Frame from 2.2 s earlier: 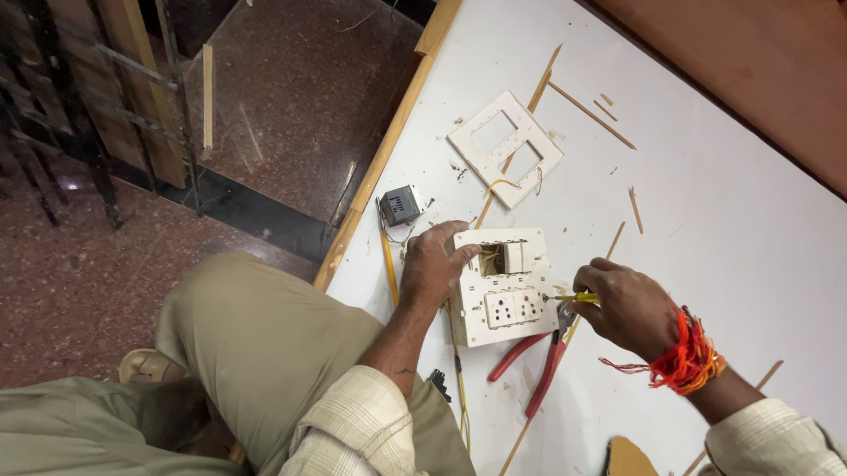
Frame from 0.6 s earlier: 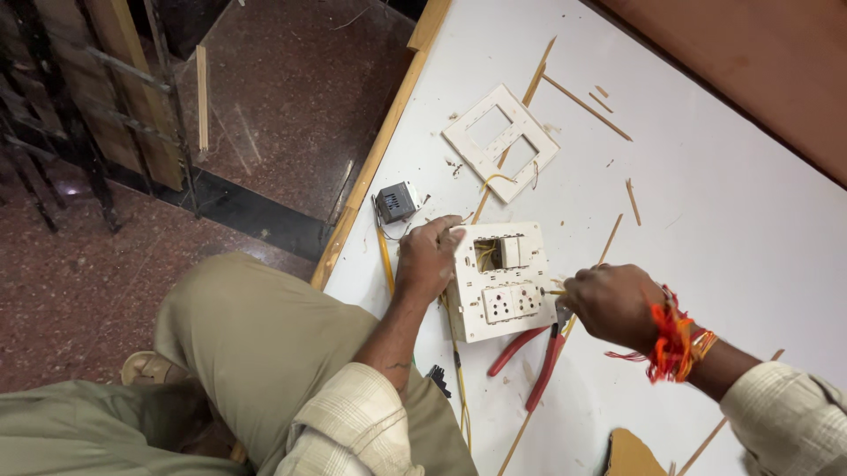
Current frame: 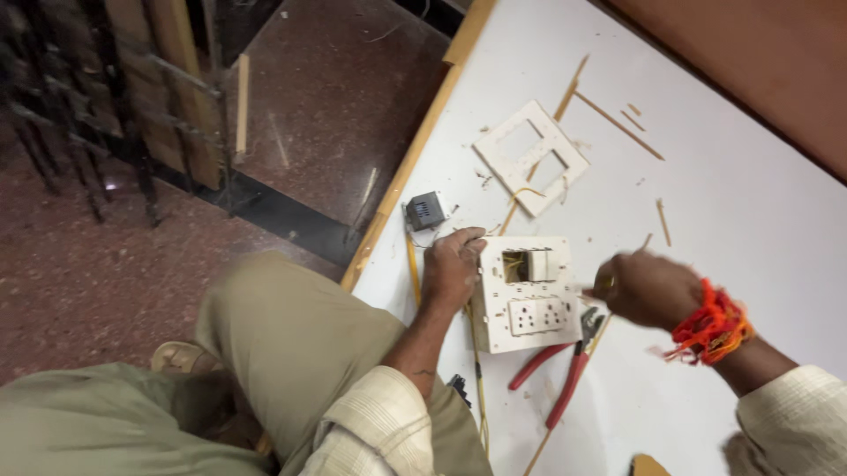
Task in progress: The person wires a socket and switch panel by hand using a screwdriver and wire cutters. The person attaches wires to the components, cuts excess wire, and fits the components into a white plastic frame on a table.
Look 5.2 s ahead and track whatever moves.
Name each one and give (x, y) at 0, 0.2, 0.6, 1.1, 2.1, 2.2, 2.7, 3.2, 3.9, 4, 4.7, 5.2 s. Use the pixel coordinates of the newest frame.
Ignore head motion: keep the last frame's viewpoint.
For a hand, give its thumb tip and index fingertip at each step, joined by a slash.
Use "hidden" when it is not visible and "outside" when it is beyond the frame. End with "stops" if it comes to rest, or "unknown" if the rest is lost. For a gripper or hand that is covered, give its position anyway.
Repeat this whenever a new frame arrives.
small yellow screwdriver: (602, 284) (542, 206) (463, 182) (547, 239) (537, 269) (537, 269) (519, 273) (514, 279) (512, 277) (510, 276) (542, 271) (550, 283)
left hand: (486, 236)/(484, 226) (487, 247)/(481, 235) (485, 251)/(480, 248) (490, 251)/(483, 253) (494, 256)/(488, 232) (493, 256)/(488, 233) (485, 258)/(493, 236) (487, 263)/(494, 238) (489, 262)/(492, 237) (494, 262)/(491, 238) (485, 263)/(491, 240) (483, 256)/(492, 237)
right hand: (583, 298)/(604, 300) (537, 222)/(546, 219) (456, 202)/(462, 200) (519, 250)/(516, 244) (507, 279)/(509, 270) (508, 278)/(509, 269) (511, 280)/(511, 268) (513, 283)/(505, 269) (506, 278)/(512, 271) (506, 279)/(514, 276) (522, 277)/(541, 273) (539, 294)/(545, 277)

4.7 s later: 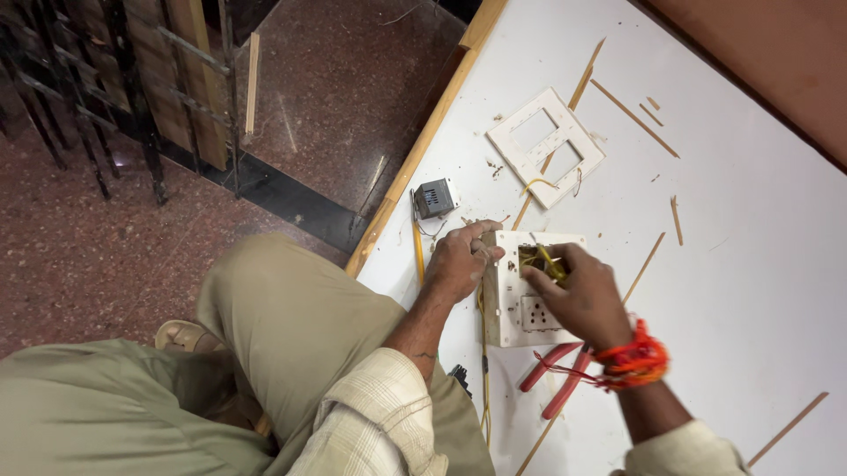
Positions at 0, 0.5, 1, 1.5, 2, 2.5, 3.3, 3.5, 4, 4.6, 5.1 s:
small yellow screwdriver: (549, 262) (558, 275) (553, 272) (532, 262) (525, 262) (527, 265) (525, 263) (520, 263) (532, 264) (618, 355) (603, 391)
right hand: (529, 267)/(548, 263) (545, 284)/(552, 267) (540, 279)/(547, 264) (531, 261)/(558, 265) (522, 270)/(536, 258) (527, 272)/(541, 264) (534, 265)/(550, 272) (534, 270)/(534, 265) (529, 266)/(549, 272) (601, 356)/(614, 351) (587, 334)/(590, 324)

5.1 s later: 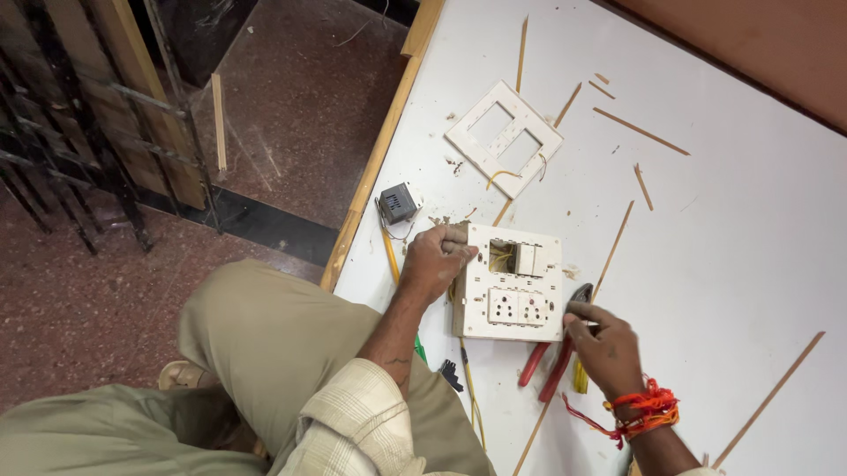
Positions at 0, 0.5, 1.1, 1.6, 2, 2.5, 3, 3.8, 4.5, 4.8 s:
white socket and switch box: (511, 283) (518, 280) (540, 274) (516, 263) (507, 272) (500, 265) (503, 265) (509, 289) (511, 267) (510, 267)
white cover plate with two openings: (503, 139) (503, 139) (503, 139) (503, 139) (503, 139) (511, 128) (540, 106) (526, 238) (515, 262) (513, 263)
left hand: (474, 249)/(465, 241) (476, 257)/(471, 237) (496, 283)/(488, 254) (479, 254)/(474, 221) (475, 253)/(470, 223) (477, 243)/(461, 234) (469, 235)/(458, 235) (469, 226)/(467, 228) (472, 247)/(463, 251) (470, 246)/(461, 251)
right hand: (569, 317)/(573, 307) (563, 330)/(567, 310) (569, 311)/(576, 295) (562, 306)/(565, 287) (544, 283)/(551, 306) (508, 179)/(515, 170) (556, 129)/(566, 127) (595, 230)/(579, 230) (568, 256)/(564, 261) (564, 259)/(562, 262)

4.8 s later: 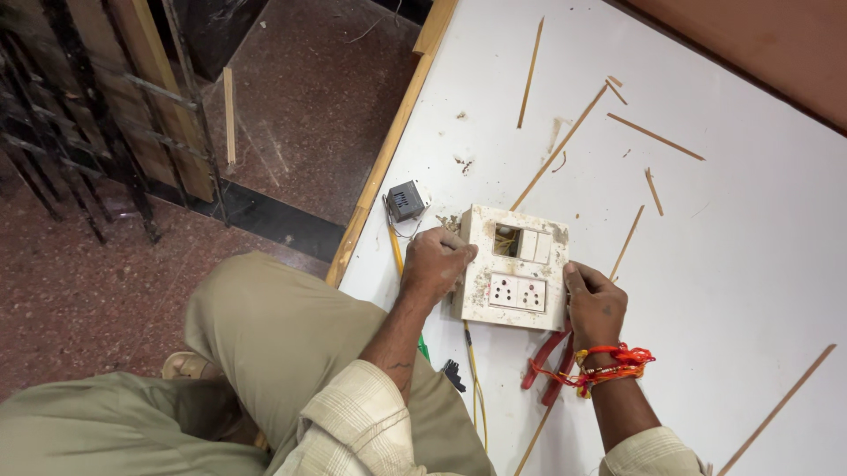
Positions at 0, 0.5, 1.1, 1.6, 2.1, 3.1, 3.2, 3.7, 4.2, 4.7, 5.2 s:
white socket and switch box: (513, 271) (512, 269) (511, 268) (508, 269) (507, 271) (490, 274) stops
white cover plate with two openings: (516, 267) (515, 265) (514, 266) (511, 267) (520, 262) (389, 222) (393, 214) (399, 214) stops
black and white rotary regulator module: (405, 201) (405, 201) (405, 201) (405, 201) (405, 201) (487, 190) (511, 204) (545, 238) (523, 257) (517, 261) (506, 244)
left hand: (474, 249)/(465, 253) (482, 251)/(462, 246) (480, 253)/(462, 254) (477, 254)/(460, 255) (484, 239)/(459, 243) (391, 221)/(416, 215) (390, 218)/(418, 225) (390, 213)/(423, 221) (394, 211)/(422, 221) (390, 208)/(421, 221) (397, 205)/(421, 218)
right hand: (568, 265)/(566, 267) (555, 269)/(557, 270) (554, 269)/(551, 284) (550, 271)/(550, 287) (574, 255)/(572, 270) (500, 189)/(506, 176) (530, 198)/(525, 198) (515, 255)/(568, 239) (501, 275)/(540, 275) (508, 285)/(521, 242) (498, 263)/(509, 225)

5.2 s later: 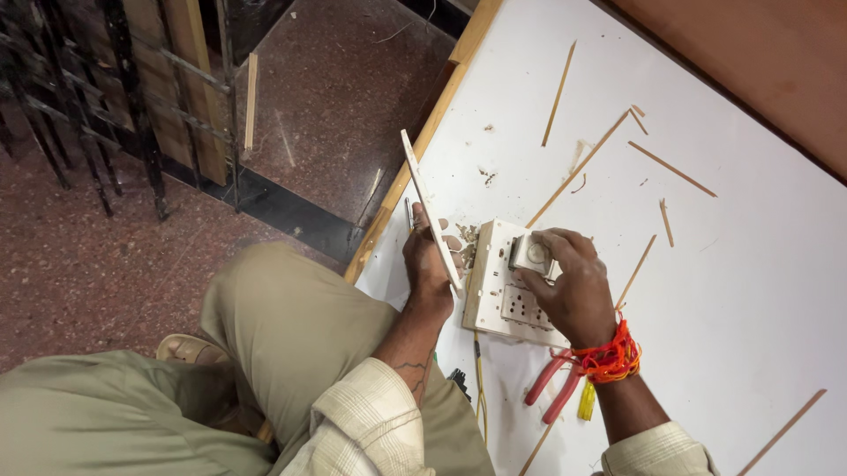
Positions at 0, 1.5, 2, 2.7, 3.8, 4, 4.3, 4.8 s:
white socket and switch box: (516, 284) (516, 284) (516, 284) (516, 284) (536, 301) (533, 301) (529, 300) (545, 305)
white cover plate with two openings: (431, 212) (437, 209) (466, 209) (476, 195) (479, 190) (481, 185) (473, 186) (464, 189)
black and white rotary regulator module: (532, 255) (530, 254) (530, 255) (532, 259) (534, 277) (531, 275) (523, 274) (542, 296)
left hand: (424, 206)/(444, 221) (421, 202)/(449, 226) (424, 217)/(443, 238) (464, 219)/(451, 206) (522, 289)/(484, 259) (517, 284)/(478, 244) (509, 283)/(466, 243) (526, 300)/(500, 257)
right hand: (521, 273)/(536, 236) (522, 278)/(525, 240) (524, 282)/(527, 238) (534, 276)/(538, 237) (537, 299)/(601, 259) (530, 296)/(597, 261) (523, 296)/(592, 256) (566, 297)/(595, 275)

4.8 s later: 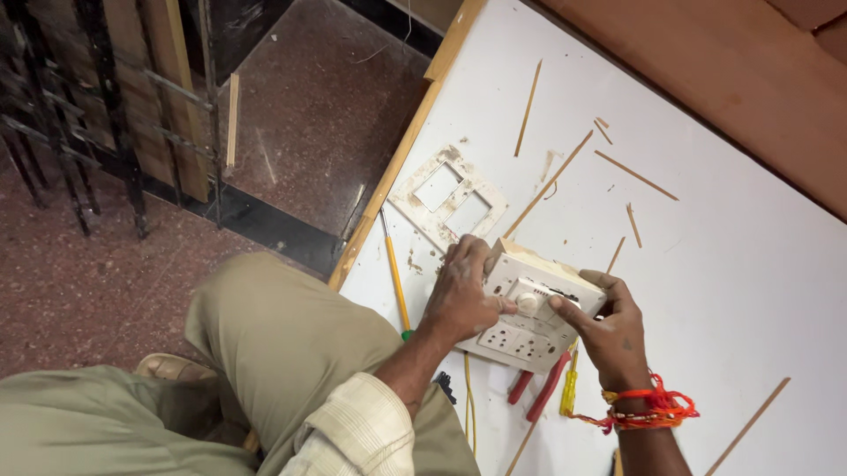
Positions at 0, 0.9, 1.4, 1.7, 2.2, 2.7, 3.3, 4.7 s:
white socket and switch box: (533, 309) (513, 302) (510, 307) (508, 307) (510, 308) (513, 310) (520, 310) (523, 303)
white cover plate with two openings: (449, 200) (449, 200) (449, 200) (449, 200) (449, 200) (449, 200) (449, 200) (527, 163)
black and white rotary regulator module: (529, 301) (505, 292) (511, 292) (509, 287) (512, 290) (519, 289) (546, 285) (524, 262)
left hand: (514, 306)/(488, 265) (501, 276)/(475, 232) (502, 309)/(471, 226) (498, 308)/(472, 222) (497, 303)/(480, 243) (498, 306)/(487, 238) (506, 301)/(494, 234) (497, 282)/(479, 242)
right hand: (553, 302)/(580, 281) (515, 286)/(561, 263) (520, 310)/(564, 268) (510, 310)/(558, 261) (509, 310)/(553, 262) (517, 305)/(522, 281) (523, 302)/(532, 281) (508, 210)/(536, 202)

